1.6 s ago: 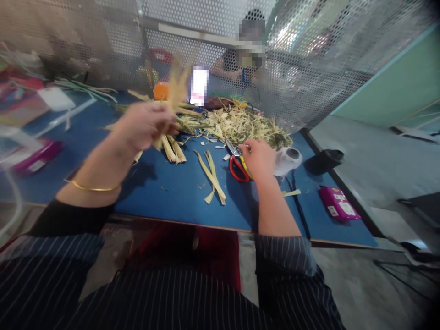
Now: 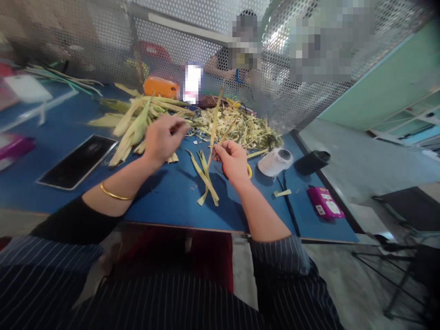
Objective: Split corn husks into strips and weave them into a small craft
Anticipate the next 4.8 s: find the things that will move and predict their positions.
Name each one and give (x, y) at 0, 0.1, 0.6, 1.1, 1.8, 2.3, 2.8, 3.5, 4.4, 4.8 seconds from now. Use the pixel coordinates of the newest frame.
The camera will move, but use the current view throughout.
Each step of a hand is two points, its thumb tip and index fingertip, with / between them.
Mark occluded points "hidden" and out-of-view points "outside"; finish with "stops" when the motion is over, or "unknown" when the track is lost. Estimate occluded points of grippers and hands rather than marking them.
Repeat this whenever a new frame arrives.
long pale corn husk strip: (214, 128) (212, 129) (198, 130) (203, 128) (223, 150) (203, 140) (210, 144) (223, 148) (213, 169) (199, 141)
tan corn husk piece: (167, 117) (158, 129) stops
left hand: (190, 131)/(188, 129) (206, 148)/(204, 147) (202, 150)/(197, 150) (199, 150)/(198, 148) (209, 157)/(207, 168) (198, 146)/(194, 154) (203, 151)/(201, 160) (207, 160)/(206, 168) (208, 165)/(211, 163) (198, 144)/(199, 150)

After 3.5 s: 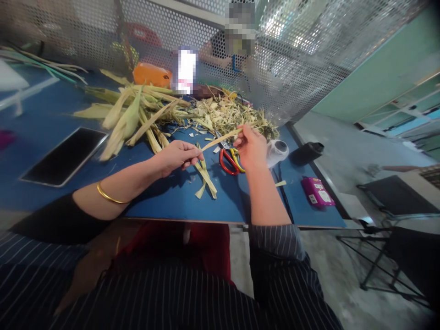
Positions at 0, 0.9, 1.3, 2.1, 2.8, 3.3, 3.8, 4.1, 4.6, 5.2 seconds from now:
red and yellow scissors: (228, 158) (228, 158) (227, 153) (226, 134) (231, 138) (223, 150) (225, 158) (227, 164) stops
long pale corn husk strip: (220, 140) (210, 162) (196, 133) (190, 110) (205, 113) (205, 143) (208, 162) (229, 130) (202, 167) (220, 132)
narrow corn husk strip: (207, 179) (207, 179) (207, 179) (207, 179) (207, 179) (207, 179) (207, 179) (207, 179) (203, 177) (218, 137)
narrow corn husk strip: (204, 176) (204, 176) (204, 176) (204, 176) (204, 176) (204, 176) (204, 176) (204, 176) (201, 177) (216, 142)
left hand: (204, 153)/(204, 161) (206, 158)/(209, 156) (195, 137)/(196, 143) (194, 113)/(195, 117) (216, 113)/(212, 120) (210, 109)/(211, 112) (205, 140)/(209, 138) (209, 143)/(213, 149) (196, 135)/(196, 133) (224, 149)/(221, 160)
right hand: (241, 123)/(237, 131) (208, 145)/(209, 153) (230, 161)/(234, 148) (219, 136)/(220, 129) (221, 133)/(219, 135) (225, 150)/(229, 147) (212, 143)/(204, 138) (217, 138)/(212, 142) (198, 172)/(206, 171) (214, 139)/(222, 148)

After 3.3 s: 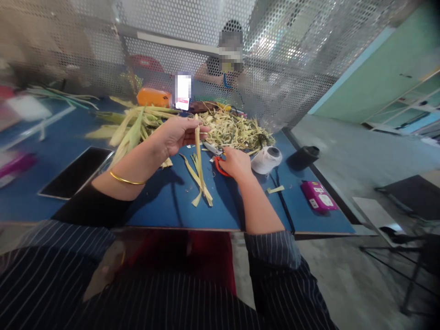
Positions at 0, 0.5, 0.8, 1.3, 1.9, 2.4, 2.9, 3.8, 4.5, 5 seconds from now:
red and yellow scissors: (219, 159) (224, 163) (229, 166) stops
long pale corn husk strip: (199, 154) (203, 171) (219, 141) (199, 176) (212, 143) (206, 143) (202, 142) (188, 134) stops
narrow corn husk strip: (198, 181) (198, 181) (198, 181) (199, 186) (206, 148) (209, 141) (204, 140) hidden hidden hidden
narrow corn husk strip: (199, 183) (199, 183) (199, 183) (198, 186) (206, 152) (208, 150) (208, 153) hidden hidden hidden
left hand: (201, 124)/(203, 126) (199, 151)/(203, 149) (203, 153)/(207, 158) (192, 147)/(191, 145) (216, 158)/(214, 168) (213, 165)/(213, 171) (209, 158)/(216, 164) (199, 144)/(202, 145) (201, 147)/(203, 149) (201, 151)/(202, 150)
right hand: (221, 159)/(225, 156) (204, 153)/(198, 150) (209, 149)/(205, 152) (195, 181)/(203, 180) (207, 150)/(215, 157) (208, 146)/(212, 156) (216, 146)/(217, 152) (192, 169)/(199, 142) (194, 165)/(198, 141) (195, 163)/(192, 164)

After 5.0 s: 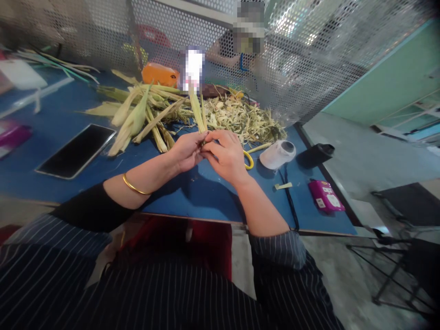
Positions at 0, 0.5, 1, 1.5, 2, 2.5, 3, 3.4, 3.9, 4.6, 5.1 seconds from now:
long pale corn husk strip: (199, 119) (198, 117) (201, 119) (199, 119) (201, 116) (202, 115) (197, 115) (189, 121) (188, 122) (190, 124) (191, 125)
left hand: (211, 139)/(213, 138) (211, 129)/(214, 131) (209, 130)/(216, 129) (208, 131)/(217, 128) (210, 132)/(214, 131) (212, 133)/(214, 136) (209, 126)/(213, 133) (200, 118)/(196, 125) (196, 116)/(196, 123) (197, 120)/(199, 125) (199, 122)/(199, 126)
right hand: (204, 151)/(201, 152) (208, 143)/(210, 149) (209, 146)/(211, 154) (208, 153)/(209, 153) (203, 147)/(205, 154) (202, 142)/(202, 155) (201, 146)/(204, 156) (201, 148)/(201, 161) (200, 158)/(209, 162) (198, 158)/(208, 163) (196, 160)/(207, 162)

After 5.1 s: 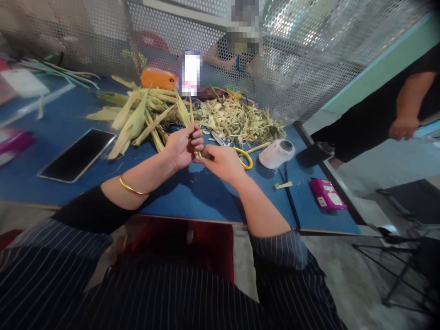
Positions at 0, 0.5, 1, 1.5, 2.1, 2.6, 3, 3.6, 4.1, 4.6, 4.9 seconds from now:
red and yellow scissors: (236, 154) (236, 154) (236, 154) (236, 154) (236, 154) (236, 154) (229, 156) (199, 158) stops
long pale corn husk strip: (189, 126) (220, 128) (231, 135) (217, 135) (200, 138) (191, 143) (183, 143) (183, 146) (184, 148) stops
left hand: (197, 124)/(197, 128) (217, 144)/(213, 152) (217, 142)/(215, 155) (202, 139)/(200, 148) (210, 141)/(210, 147) (211, 144)/(210, 150) (202, 136)/(203, 142) (202, 135)/(204, 143) (203, 139)/(205, 148) (203, 142)/(204, 151) (203, 143)/(205, 151)
right hand: (194, 161)/(205, 163) (213, 138)/(213, 139) (225, 128)/(229, 140) (231, 127)/(233, 130) (217, 137)/(219, 137) (215, 139)/(216, 141) (239, 161)/(242, 158) (241, 154)/(238, 156) (255, 157)/(250, 155) (247, 159)/(245, 160) (250, 155)/(248, 157)

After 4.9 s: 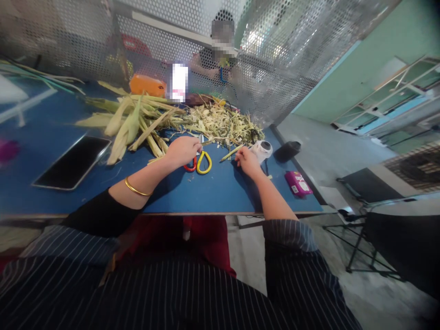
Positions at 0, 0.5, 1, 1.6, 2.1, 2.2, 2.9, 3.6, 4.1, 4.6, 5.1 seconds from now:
red and yellow scissors: (199, 159) (199, 159) (199, 159) (199, 159) (199, 159) (198, 158) (229, 185) (233, 176) (226, 175) (222, 180) (222, 180)
white thread spool: (261, 151) (261, 151) (261, 151) (243, 157) (250, 158) (250, 158) (250, 158) (250, 158) (250, 158) (246, 156) (250, 158)
long pale corn husk strip: (181, 153) (185, 156) (187, 169) (183, 162) (173, 151) (172, 150) (172, 147) (170, 149) stops
left hand: (197, 146)/(199, 153) (202, 151)/(202, 158) (208, 163)/(208, 168) (201, 153)/(202, 157) (192, 140)/(194, 144) (190, 138)/(193, 143) (187, 133)/(189, 140) (187, 138)/(188, 145) (181, 138)/(182, 145) (183, 138)/(183, 146) (185, 140)/(185, 148)
right hand: (238, 155)/(235, 157) (230, 167)/(227, 163) (201, 180)/(194, 177) (238, 148)/(257, 145) (218, 162)/(214, 162) (206, 163)/(205, 162) (229, 194)/(228, 179) (231, 165)/(226, 171) (219, 169)/(222, 170) (235, 153)/(255, 148) (250, 157)/(252, 147)

